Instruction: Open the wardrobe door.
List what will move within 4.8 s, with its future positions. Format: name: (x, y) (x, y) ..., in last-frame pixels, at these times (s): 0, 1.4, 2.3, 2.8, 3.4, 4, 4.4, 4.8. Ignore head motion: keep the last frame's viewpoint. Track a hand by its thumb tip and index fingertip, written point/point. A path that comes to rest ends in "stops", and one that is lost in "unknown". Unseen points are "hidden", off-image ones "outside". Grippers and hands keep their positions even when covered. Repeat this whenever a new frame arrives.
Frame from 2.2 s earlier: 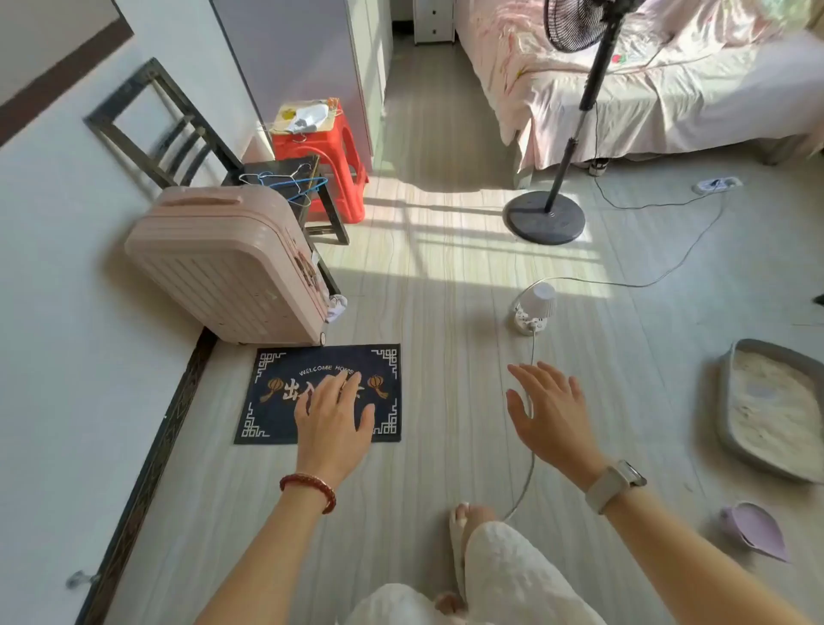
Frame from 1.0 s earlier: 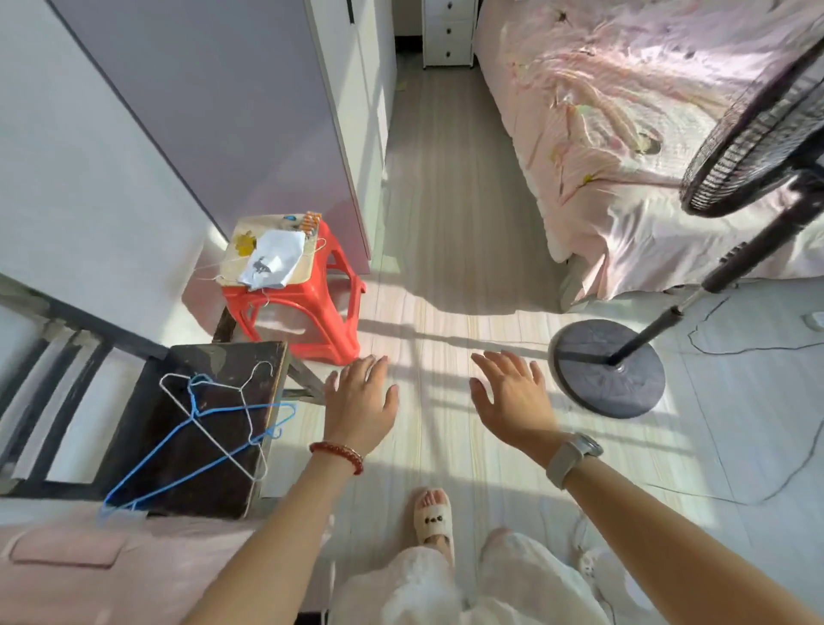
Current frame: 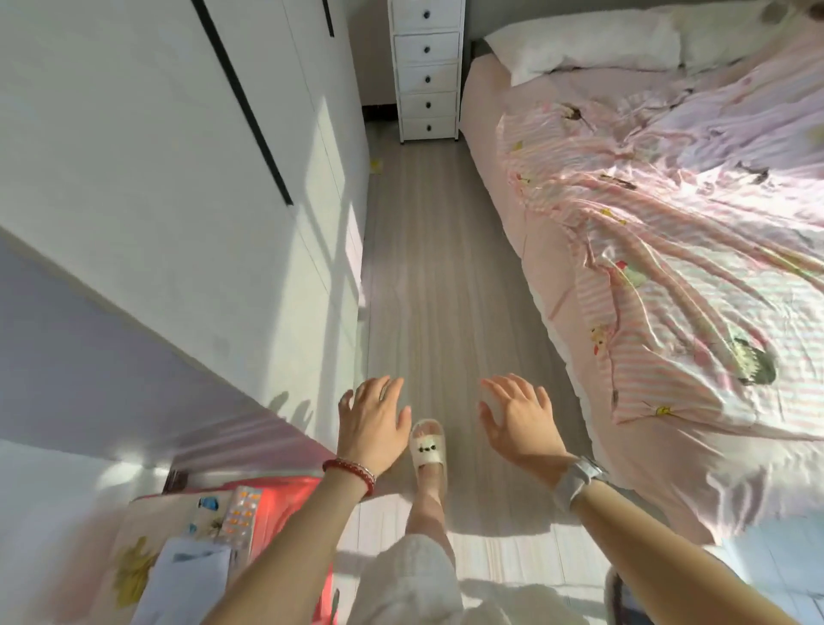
wardrobe door with long black handle: (167, 193) (167, 193) outside outside hidden hidden hidden hidden
plain pale wardrobe door: (286, 142) (286, 142) (286, 142) (286, 142) (286, 142) (286, 142) outside outside
left hand: (404, 403)/(398, 373) outside outside outside unknown
right hand: (481, 401)/(480, 378) outside outside outside outside outside outside outside

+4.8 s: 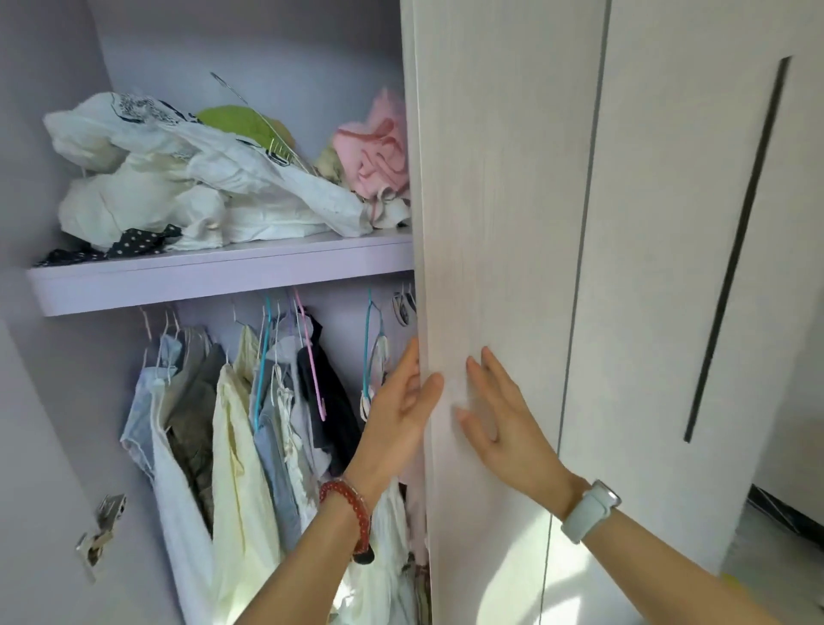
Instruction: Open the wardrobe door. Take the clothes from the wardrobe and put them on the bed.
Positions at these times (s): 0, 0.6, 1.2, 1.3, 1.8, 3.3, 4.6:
plain pale wardrobe door: (496, 296) (675, 318) (692, 314) (692, 346) stops
yellow plaid shirt on hanger: hidden (541, 406) (541, 406) (541, 406) (541, 406) (507, 397) hidden
left hand: (442, 376)/(441, 333) (776, 421)/outside (779, 393)/(823, 338) (730, 394)/(754, 345) (451, 412)/(456, 386) (473, 334)/(473, 308) unknown
right hand: (456, 409)/(468, 352) (779, 461)/(794, 422) outside outside (546, 434)/(539, 407) (535, 386)/(533, 383) unknown

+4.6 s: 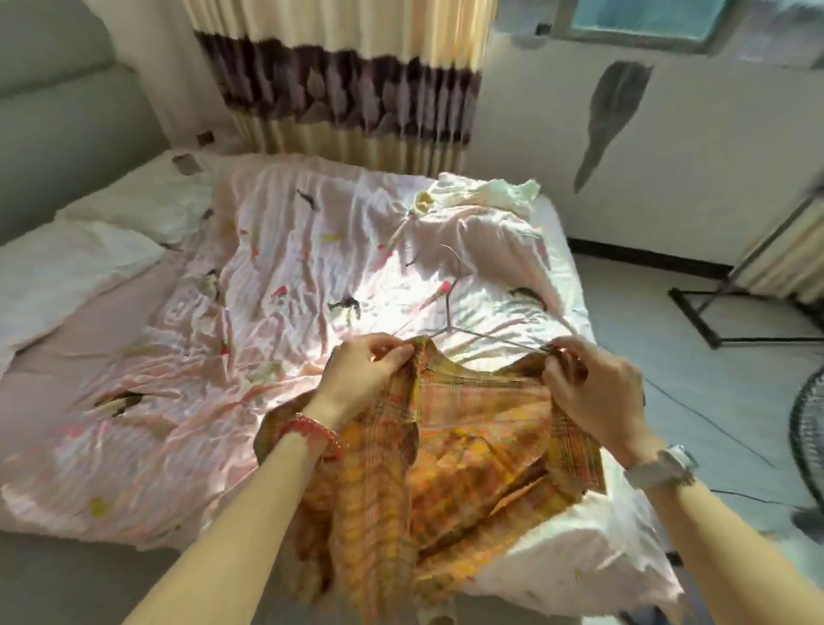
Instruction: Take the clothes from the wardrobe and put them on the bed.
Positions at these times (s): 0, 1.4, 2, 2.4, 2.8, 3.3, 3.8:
yellow plaid shirt on hanger: (431, 470) (493, 390) stops
left hand: (409, 346)/(408, 348) (169, 535)/(146, 515) unknown
right hand: (550, 354)/(549, 347) (259, 465)/(240, 447) unknown

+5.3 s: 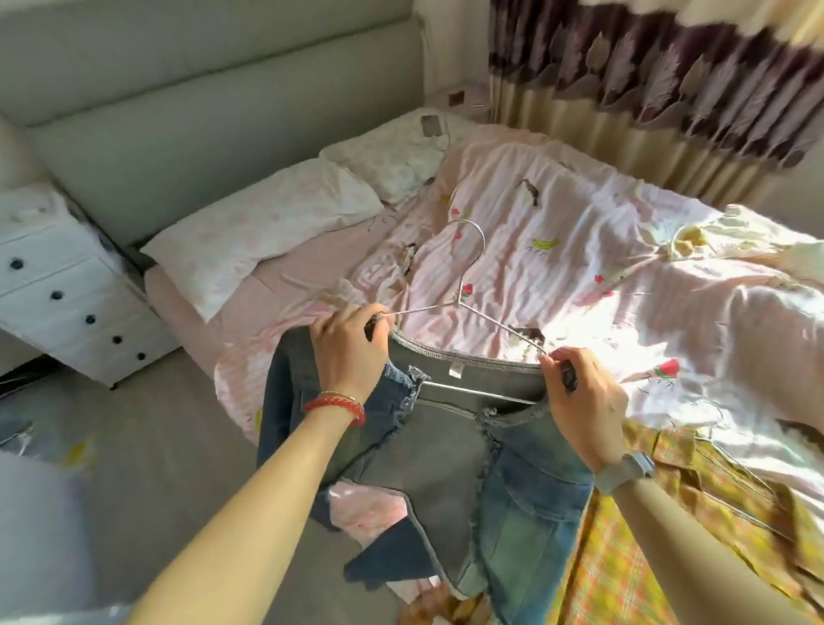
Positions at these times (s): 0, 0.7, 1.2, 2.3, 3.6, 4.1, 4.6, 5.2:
cropped denim jacket on hanger: (431, 464) (442, 408) stops
light blue collared shirt on hanger: outside outside outside outside outside outside outside (659, 600)
left hand: (381, 316)/(385, 313) (430, 344)/(427, 319) outside unknown
right hand: (546, 351)/(552, 360) (502, 351)/(504, 332) (130, 585)/(104, 565) unknown

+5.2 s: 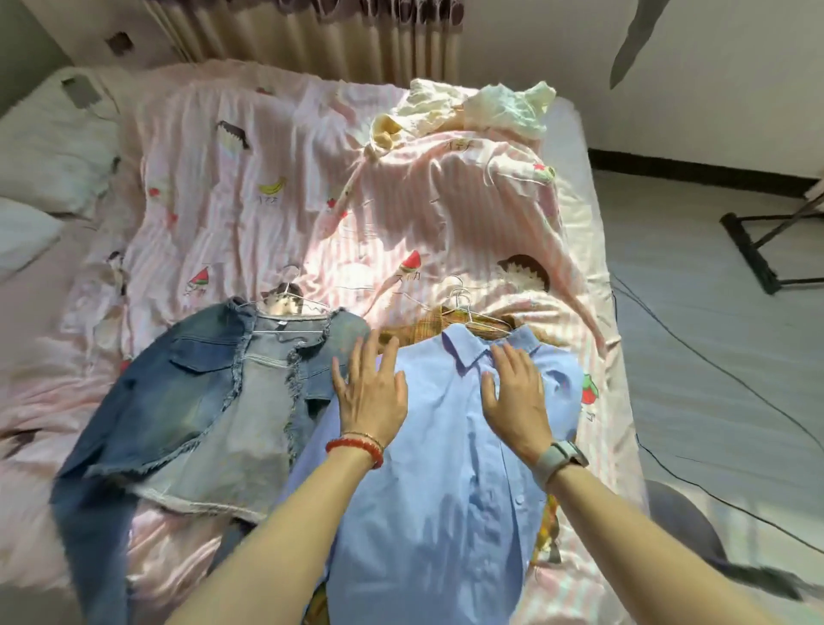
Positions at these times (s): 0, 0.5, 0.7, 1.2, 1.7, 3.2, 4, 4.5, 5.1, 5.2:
white T-shirt with pink print on hanger: hidden hidden hidden hidden hidden outside outside (471, 467) (463, 481) (463, 481)
left hand: (396, 372)/(391, 332) outside unknown
right hand: (487, 372)/(495, 343) outside outside unknown

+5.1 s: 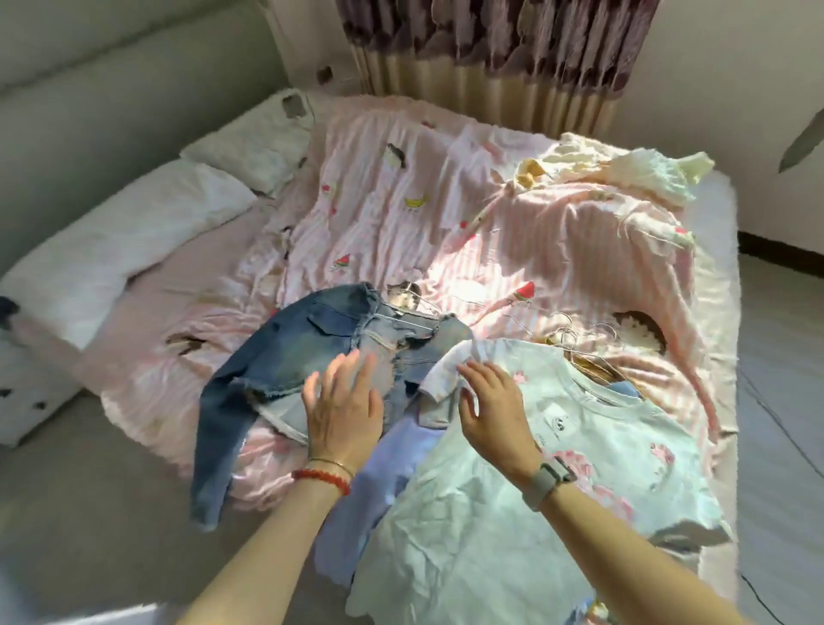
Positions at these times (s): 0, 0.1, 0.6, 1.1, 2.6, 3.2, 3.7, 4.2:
cream trousers on hanger: hidden hidden hidden hidden hidden outside outside (144, 295)
left hand: (369, 396)/(369, 362) (272, 430)/(270, 402) unknown
right hand: (464, 392)/(458, 366) (375, 412)/(368, 388) outside unknown

